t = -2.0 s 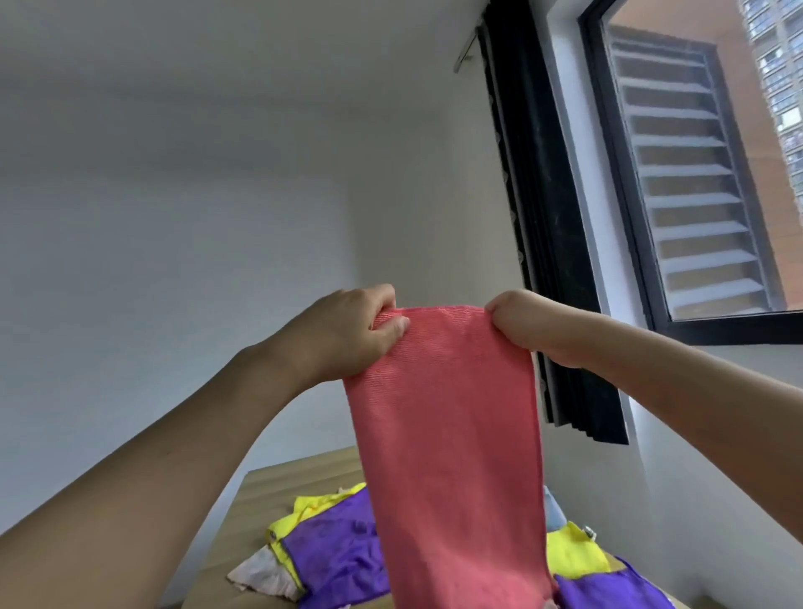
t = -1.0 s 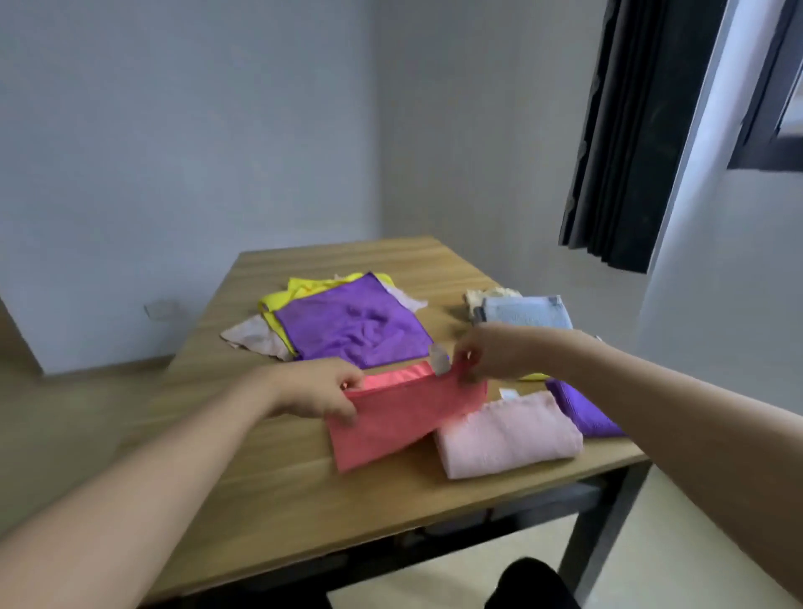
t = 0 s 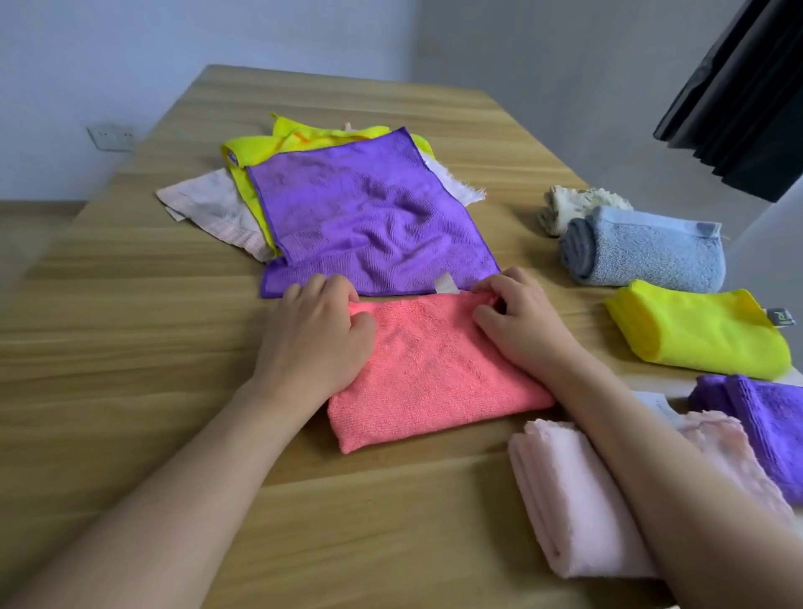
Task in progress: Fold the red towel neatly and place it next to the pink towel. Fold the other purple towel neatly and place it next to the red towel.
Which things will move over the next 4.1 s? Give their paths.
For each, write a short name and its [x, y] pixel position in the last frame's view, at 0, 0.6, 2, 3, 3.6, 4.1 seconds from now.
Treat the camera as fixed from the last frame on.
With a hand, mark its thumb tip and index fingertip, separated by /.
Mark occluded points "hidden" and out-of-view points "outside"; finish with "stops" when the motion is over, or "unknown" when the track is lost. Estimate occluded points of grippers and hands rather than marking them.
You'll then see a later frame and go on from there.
red towel: [433, 367] [469, 348] [480, 401] [465, 344] [605, 385] [605, 375]
left hand: [357, 306]/[350, 296] [386, 346]/[366, 303] [403, 422]/[371, 406] [394, 306]/[396, 299] [527, 330]/[510, 317] [336, 295]/[337, 275]
right hand: [480, 309]/[466, 294] [529, 314]/[536, 309] [512, 387]/[541, 392] [499, 305]/[482, 299] [611, 324]/[582, 302] [424, 290]/[419, 259]

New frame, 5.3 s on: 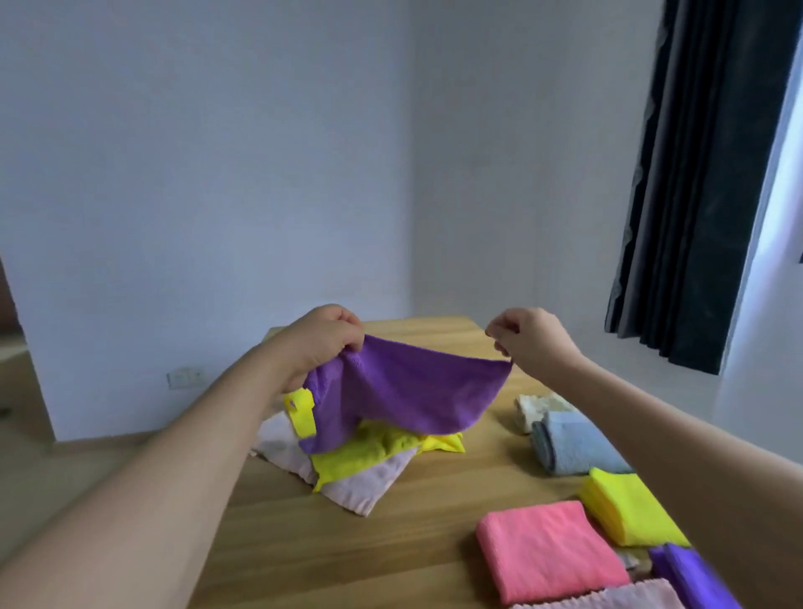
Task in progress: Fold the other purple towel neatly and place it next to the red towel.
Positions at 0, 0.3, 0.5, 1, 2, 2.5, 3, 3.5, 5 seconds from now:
purple towel: [395, 389] [385, 426] [396, 438] [471, 380] [538, 341] [565, 313] [800, 346] outside [619, 369]
left hand: [363, 348]/[366, 338] [413, 259]/[405, 270] [410, 200]/[401, 212] outside/[513, 5] outside outside outside outside outside
right hand: [496, 330]/[487, 339] [433, 371]/[438, 369] [449, 387]/[458, 384] [502, 360]/[590, 146] [556, 338]/[600, 215] [716, 170]/[663, 231] outside outside outside

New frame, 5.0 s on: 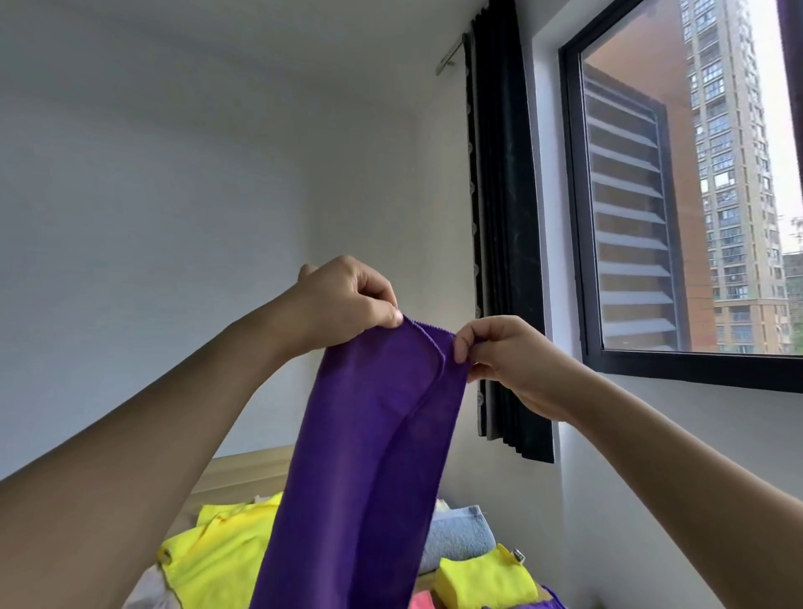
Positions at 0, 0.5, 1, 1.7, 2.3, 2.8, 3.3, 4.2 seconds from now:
purple towel: [364, 471] [420, 472] [466, 493] [391, 501] [308, 476] [311, 514] [307, 579] [312, 578]
left hand: [401, 312]/[403, 323] [416, 320]/[406, 331] [388, 359]/[373, 375] [346, 329]/[347, 329] [292, 387]/[293, 380] [297, 520]/[289, 523] [279, 564]/[282, 563] [288, 564]/[292, 555]
right hand: [474, 362]/[454, 365] [425, 349]/[429, 348] [461, 342]/[456, 349] [439, 354]/[439, 356] [365, 386]/[373, 381] [355, 498]/[360, 494] [335, 537]/[338, 538] [339, 542]/[340, 546]

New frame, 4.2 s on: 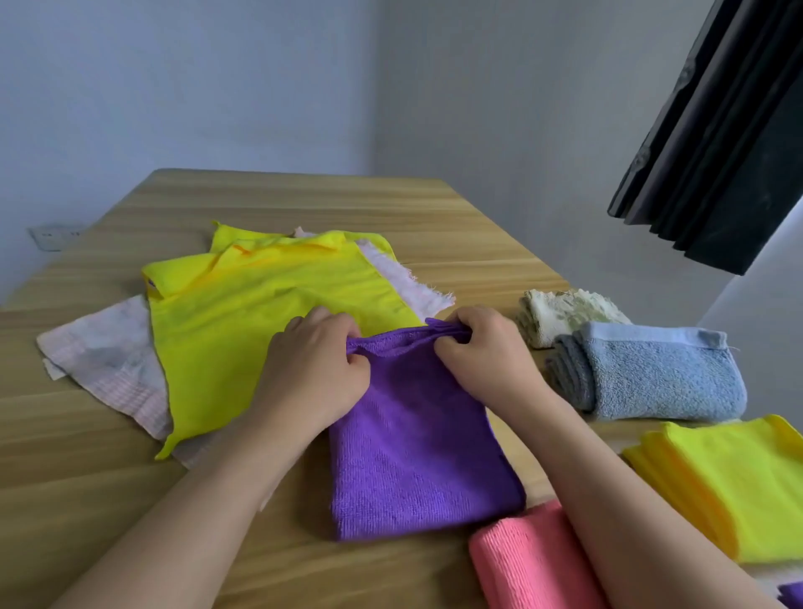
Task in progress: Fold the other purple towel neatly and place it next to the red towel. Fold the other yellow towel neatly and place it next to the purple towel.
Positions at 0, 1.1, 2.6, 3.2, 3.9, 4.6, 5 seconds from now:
purple towel: [420, 439] [424, 388] [521, 478] stops
yellow towel: [257, 320] [257, 320] [272, 313] [294, 243] hidden hidden hidden
left hand: [351, 350]/[358, 336] [367, 356]/[361, 347] [362, 356]/[325, 363] [250, 264]/[252, 268] unknown
right hand: [447, 337]/[445, 341] [461, 346]/[454, 346] [422, 358]/[411, 355] [420, 223]/[413, 195] unknown

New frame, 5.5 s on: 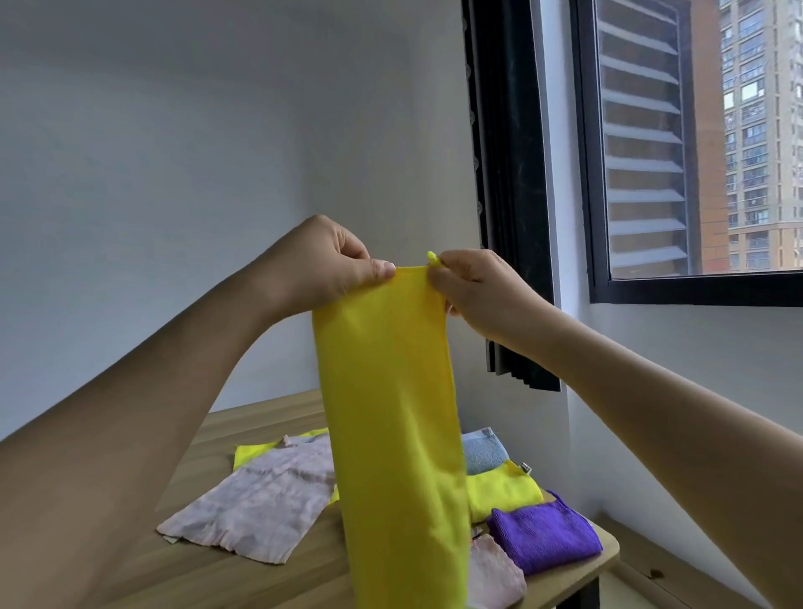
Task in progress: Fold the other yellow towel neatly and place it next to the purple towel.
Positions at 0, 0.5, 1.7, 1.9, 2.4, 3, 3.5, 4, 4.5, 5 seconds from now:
yellow towel: [395, 439] [437, 449] [302, 478] [291, 415] outside outside outside outside [335, 522] [394, 476]
left hand: [401, 259]/[381, 282] [353, 319]/[348, 335] [248, 358]/[248, 354] [247, 346]/[245, 345] outside [268, 564]/[265, 558] [271, 556]/[277, 547] [278, 554]/[281, 553] [287, 466]/[297, 464] [343, 415]/[353, 413]
right hand: [430, 269]/[438, 298] [442, 297]/[426, 302] [337, 352]/[339, 350] [342, 333]/[346, 332] [372, 584]/[375, 579] [326, 539]/[335, 537] [342, 539]/[340, 543] [333, 548]/[342, 540] [352, 472]/[355, 470] [417, 399]/[408, 399]

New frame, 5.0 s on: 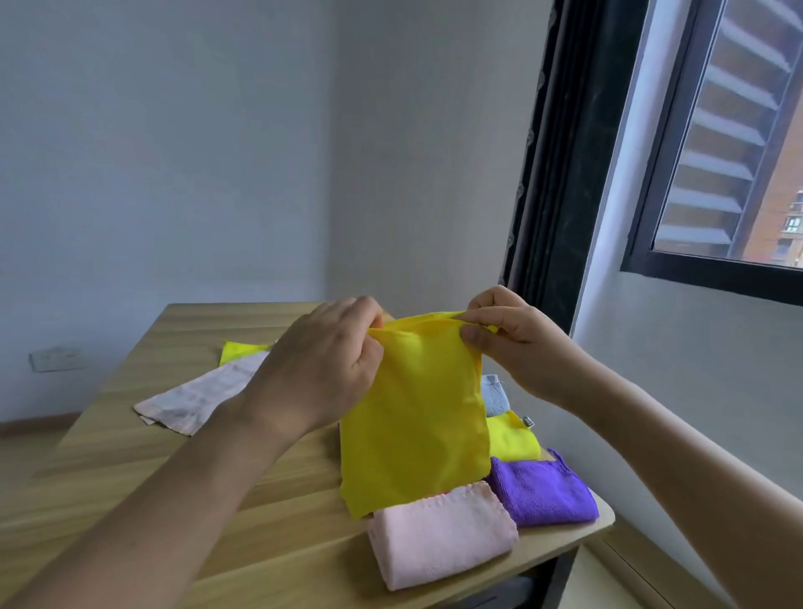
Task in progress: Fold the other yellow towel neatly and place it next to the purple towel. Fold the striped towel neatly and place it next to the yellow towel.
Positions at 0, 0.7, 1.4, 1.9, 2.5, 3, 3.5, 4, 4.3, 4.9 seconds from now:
yellow towel: [417, 414] [386, 429] [304, 460] [299, 538] [302, 447] [370, 385] [374, 400] stops
pink and white striped towel: [211, 393] [211, 393] [211, 393] [211, 393] [211, 393] [211, 393] [211, 393] [257, 352] [249, 333] [287, 294]
left hand: [369, 331]/[379, 330] [374, 355]/[361, 345] [278, 458]/[274, 452] [264, 503]/[257, 521] [282, 412]/[282, 405] [339, 366]/[344, 362] [322, 385]/[320, 387] [298, 408]/[293, 406] [301, 362]/[288, 367] [278, 244]/[305, 224]
right hand: [460, 330]/[448, 328] [448, 344]/[446, 340] [358, 414]/[348, 417] [334, 470]/[323, 472] [337, 410]/[338, 423] [389, 360]/[383, 357] [357, 372]/[350, 370] [325, 398]/[308, 384] [318, 360]/[318, 366] [347, 254]/[347, 258]

